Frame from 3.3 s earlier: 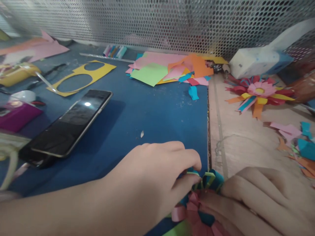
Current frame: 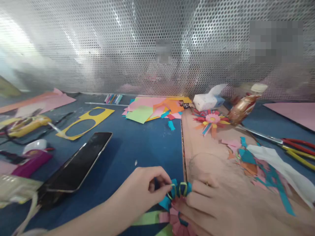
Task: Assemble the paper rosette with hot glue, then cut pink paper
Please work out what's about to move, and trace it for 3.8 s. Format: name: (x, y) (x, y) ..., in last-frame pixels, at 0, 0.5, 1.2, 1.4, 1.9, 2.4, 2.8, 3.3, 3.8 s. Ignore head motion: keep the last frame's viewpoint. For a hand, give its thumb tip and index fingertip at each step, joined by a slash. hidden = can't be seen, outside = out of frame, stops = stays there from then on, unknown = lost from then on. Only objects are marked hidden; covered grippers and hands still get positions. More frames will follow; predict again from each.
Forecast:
teal and pink paper rosette with green tails: (181, 211) (186, 220) (180, 159) (188, 149) (201, 147) (199, 149) (197, 153) (199, 152) (201, 152)
left hand: (170, 188)/(171, 187) (163, 204)/(166, 181) (162, 154)/(156, 142) (177, 159)/(166, 135) (179, 141)/(176, 147) (178, 145)/(174, 149) (175, 148)/(174, 151) (175, 147)/(174, 153) (178, 152)/(176, 160)
right hand: (190, 215)/(183, 209) (208, 185)/(208, 185) (191, 158)/(183, 144) (197, 151)/(199, 130) (211, 142)/(219, 123) (208, 147)/(218, 125) (205, 147)/(216, 126) (210, 150)/(220, 126) (211, 149)/(221, 127)

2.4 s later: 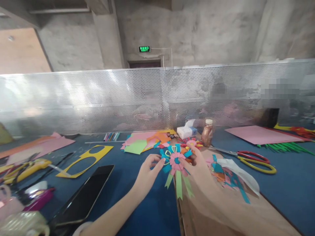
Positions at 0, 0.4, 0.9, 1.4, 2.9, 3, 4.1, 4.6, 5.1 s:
left hand: (164, 159)/(162, 165) (162, 160)/(162, 163) (162, 161)/(162, 167) (164, 164)/(164, 171) (165, 162)/(168, 161) (165, 162)/(168, 161) (164, 159)/(166, 160) (167, 163)/(166, 166) (162, 159)/(163, 164)
right hand: (180, 157)/(185, 144) (179, 158)/(184, 145) (181, 158)/(186, 145) (182, 158)/(186, 145) (183, 158)/(186, 146) (182, 159)/(186, 147) (183, 159)/(188, 147) (185, 158)/(189, 147) (185, 161)/(189, 150)

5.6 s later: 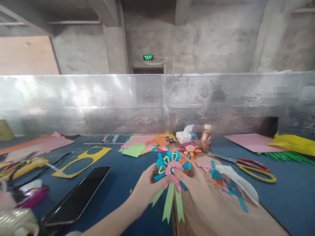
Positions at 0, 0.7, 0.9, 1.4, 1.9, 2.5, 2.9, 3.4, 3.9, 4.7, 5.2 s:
teal and pink paper rosette with green tails: (173, 171) (170, 172) (169, 171) (169, 172) (170, 171) (168, 163) (169, 164) (167, 165) (170, 168) stops
left hand: (172, 175)/(170, 169) (167, 169)/(166, 170) (165, 169)/(166, 170) (165, 171)/(167, 169) (166, 169)/(166, 168) (166, 169)/(166, 166) (167, 169)/(168, 167) (165, 168)/(164, 169) (166, 171)/(164, 177) (168, 170)/(169, 171) (168, 173)/(169, 176)
right hand: (181, 164)/(178, 159) (173, 170)/(173, 162) (173, 169)/(170, 170) (175, 168)/(170, 174) (175, 168)/(173, 177) (174, 167)/(169, 170) (172, 169)/(170, 173) unknown

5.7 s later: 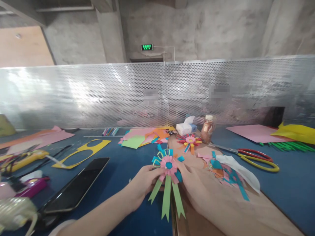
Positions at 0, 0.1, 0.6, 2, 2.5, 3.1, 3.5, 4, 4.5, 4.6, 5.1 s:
teal and pink paper rosette with green tails: (169, 165) (169, 165) (163, 158) (149, 142) (149, 146) (153, 149) stops
red and pink paper rosette with orange tails: (190, 140) (190, 140) (190, 140) (181, 128) (163, 151) (166, 157) (166, 157) (166, 160) stops
left hand: (170, 168)/(170, 175) (169, 168)/(169, 177) (164, 161)/(164, 166) (151, 146)/(151, 148) (153, 145)/(159, 144) (163, 158)/(161, 150) (164, 158)/(163, 150) (164, 159)/(163, 151) stops
right hand: (176, 157)/(167, 166) (175, 157)/(167, 168) (185, 149)/(178, 154) (182, 122)/(184, 124) (165, 142)/(166, 143) (164, 140)/(163, 141) (165, 140)/(165, 142) (167, 142)/(165, 142) stops

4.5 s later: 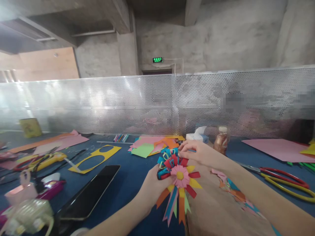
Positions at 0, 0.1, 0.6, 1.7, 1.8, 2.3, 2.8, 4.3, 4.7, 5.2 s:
teal and pink paper rosette with green tails: (166, 161) (166, 160) (166, 160) (167, 160) (168, 161) (167, 160) (166, 160) (161, 158) (155, 155) (163, 159)
red and pink paper rosette with orange tails: (180, 176) (179, 175) (179, 175) (181, 177) (181, 178) (182, 178) (180, 175) (174, 169) (168, 160) (176, 168)
left hand: (177, 175)/(175, 165) (177, 175)/(175, 165) (176, 175)/(174, 165) (177, 178)/(174, 166) (177, 177)/(175, 167) (179, 178)/(175, 167) (177, 175)/(173, 166) (172, 169)/(169, 163) (167, 162)/(163, 157) (172, 170)/(169, 162)
right hand: (178, 153)/(180, 158) (179, 153)/(179, 158) (178, 153)/(179, 157) (180, 150)/(179, 154) (179, 153)/(179, 158) (178, 156)/(179, 160) (178, 157)/(180, 160) (178, 148)/(179, 148) (184, 159)/(185, 154) (178, 170)/(174, 172)

